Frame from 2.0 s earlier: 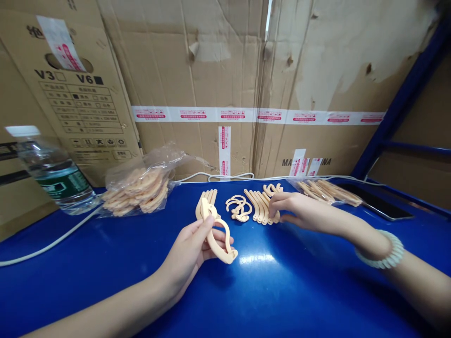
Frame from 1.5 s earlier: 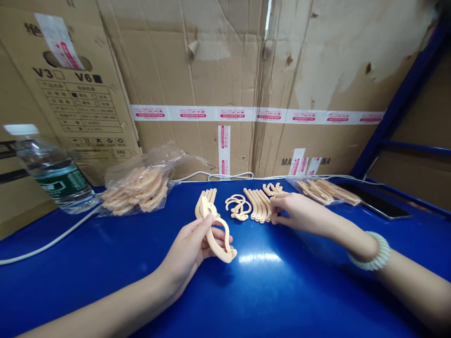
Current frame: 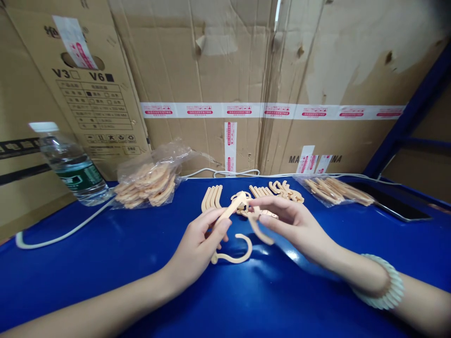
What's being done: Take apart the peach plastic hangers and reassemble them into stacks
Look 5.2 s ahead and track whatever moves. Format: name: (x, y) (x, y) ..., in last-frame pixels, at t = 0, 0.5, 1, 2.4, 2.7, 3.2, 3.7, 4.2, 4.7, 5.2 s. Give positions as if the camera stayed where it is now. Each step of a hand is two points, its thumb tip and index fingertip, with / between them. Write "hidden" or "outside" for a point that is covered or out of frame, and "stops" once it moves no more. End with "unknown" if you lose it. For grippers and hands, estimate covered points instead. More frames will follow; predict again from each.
peach plastic hanger arm: (225, 218) (235, 233) (236, 240) (221, 234) (215, 227) (220, 229) (225, 225) (205, 222) (196, 218) (198, 190)
peach plastic hanger hook: (243, 255) (221, 269) (220, 275) (245, 227) (237, 212) (238, 215) (250, 241) (244, 253) (250, 253) (256, 227)
small curved peach hanger piece: (258, 228) (275, 256) (278, 275) (289, 192) (288, 192) hidden hidden hidden hidden hidden
left hand: (231, 218)/(238, 214) (235, 236)/(240, 233) (232, 243)/(227, 249) (224, 210)/(221, 204) (212, 205)/(213, 200) (225, 209)/(219, 205) (226, 225)/(237, 204) (238, 251)/(236, 257) (228, 256)/(233, 267) (199, 206)/(207, 210)
right hand: (258, 218)/(250, 207) (248, 232)/(244, 232) (242, 244)/(249, 259) (290, 188)/(286, 193) (299, 191)/(286, 194) (247, 248)/(241, 242) (252, 242)/(254, 240) (246, 254)/(253, 257) (249, 254)/(248, 258) (253, 228)/(252, 234)

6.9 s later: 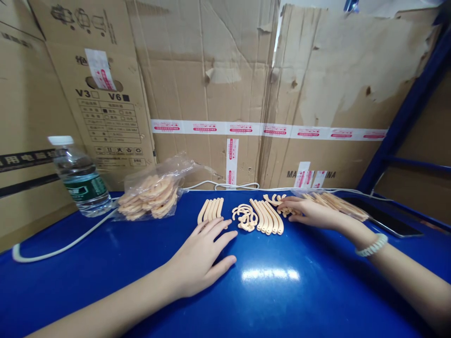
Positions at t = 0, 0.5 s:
right hand: (290, 219)/(277, 212) (286, 205)/(280, 190)

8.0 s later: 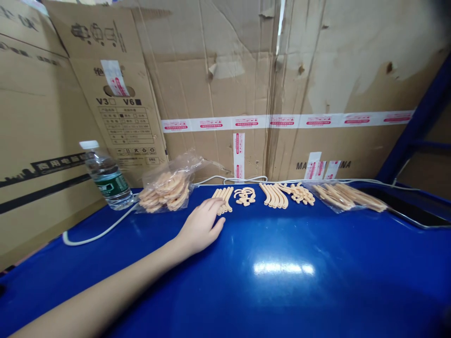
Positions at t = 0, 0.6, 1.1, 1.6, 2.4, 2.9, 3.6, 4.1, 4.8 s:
peach plastic hanger hook: hidden hidden (250, 193) (250, 194) (251, 174) (248, 169) (266, 202) (256, 209) (254, 211)
peach plastic hanger arm: hidden hidden hidden hidden (214, 198) (212, 201) (235, 205) (221, 221) (218, 230)
left hand: (223, 218)/(227, 205) (214, 216)/(220, 207) (213, 216)/(219, 206) (210, 219)/(217, 208) (209, 217)/(216, 215) (215, 206)/(219, 207) (245, 227)/(237, 207) (249, 234)/(237, 229) (250, 237)/(238, 237)

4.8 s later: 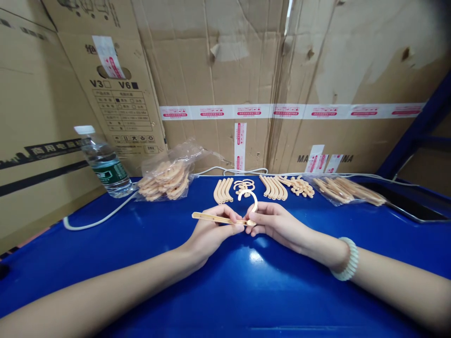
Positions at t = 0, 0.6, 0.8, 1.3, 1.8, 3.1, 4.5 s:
peach plastic hanger hook: (254, 201) (256, 203) (258, 203) (261, 203) (261, 204) (242, 199) (247, 210)
peach plastic hanger arm: (217, 219) (220, 223) (222, 223) (220, 223) (218, 218) (222, 207) (222, 214)
peach plastic hanger arm: hidden hidden hidden hidden hidden (266, 182) (271, 207)
left hand: (248, 225)/(236, 225) (254, 230)/(240, 231) (255, 231)/(242, 231) (254, 229)/(239, 231) (253, 232)/(241, 232) (250, 224)/(237, 216) (254, 234)/(246, 227)
right hand: (247, 217)/(249, 219) (246, 220)/(252, 221) (247, 221)/(254, 222) (249, 219)/(255, 221) (250, 223)/(254, 222) (267, 195)/(262, 194) (261, 230)/(259, 212)

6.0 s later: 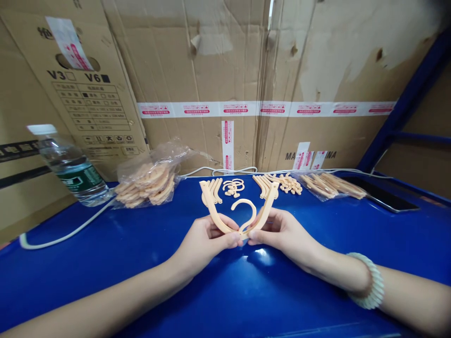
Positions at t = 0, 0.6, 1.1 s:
peach plastic hanger hook: (250, 208) (240, 187) (244, 206)
peach plastic hanger arm: (216, 218) (209, 204) (218, 227)
left hand: (246, 238)/(237, 231) (205, 196)/(205, 195) (205, 225)/(206, 224)
right hand: (246, 237)/(249, 226) (272, 212)/(271, 209) (279, 218)/(278, 217)

